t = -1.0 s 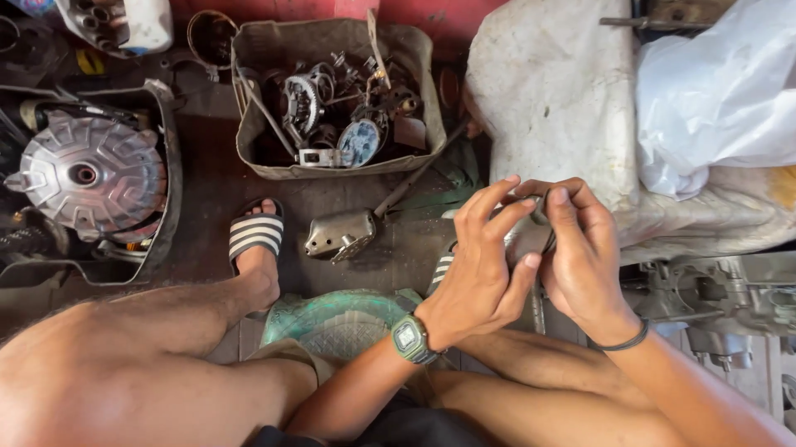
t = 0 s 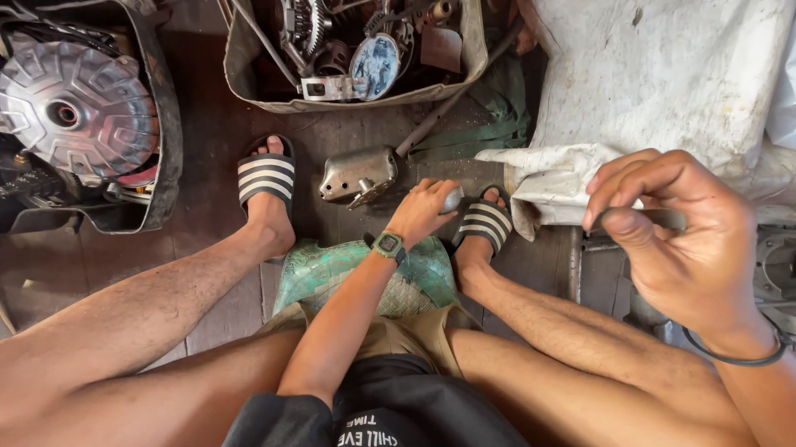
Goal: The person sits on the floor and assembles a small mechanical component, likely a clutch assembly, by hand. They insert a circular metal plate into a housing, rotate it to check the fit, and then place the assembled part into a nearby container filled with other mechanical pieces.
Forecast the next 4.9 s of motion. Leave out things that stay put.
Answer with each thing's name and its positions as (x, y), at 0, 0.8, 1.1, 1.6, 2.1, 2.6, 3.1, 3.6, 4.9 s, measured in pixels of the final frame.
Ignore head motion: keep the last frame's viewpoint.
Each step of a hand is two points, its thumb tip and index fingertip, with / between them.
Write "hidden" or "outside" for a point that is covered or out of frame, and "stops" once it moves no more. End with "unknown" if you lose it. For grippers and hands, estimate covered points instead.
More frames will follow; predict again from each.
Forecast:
small silver metal housing: (450, 200) (435, 196) (436, 198) (425, 197) stops
dark gray sandpaper strip: (649, 219) (599, 210) (606, 203) (658, 195) (728, 172) (732, 173) (759, 163) (748, 205) (780, 273)
rounded silver metal cover: hidden hidden hidden hidden hidden hidden (434, 32) (521, 98) (672, 294)
left hand: (454, 214)/(458, 186) (433, 211)/(437, 189) (439, 213)/(443, 184) (404, 119)/(407, 112) (413, 57)/(410, 27) (400, 72)/(403, 20) (433, 45)/outside (514, 123)/(473, 105) (689, 327)/(696, 249)
right hand: (609, 215)/(621, 209) (563, 214)/(571, 197) (574, 206)/(579, 192) (621, 190)/(629, 181) (690, 162)/(693, 151) (696, 163)/(698, 154) (722, 148)/(726, 142) (725, 202)/(708, 202) (790, 293)/(763, 294)

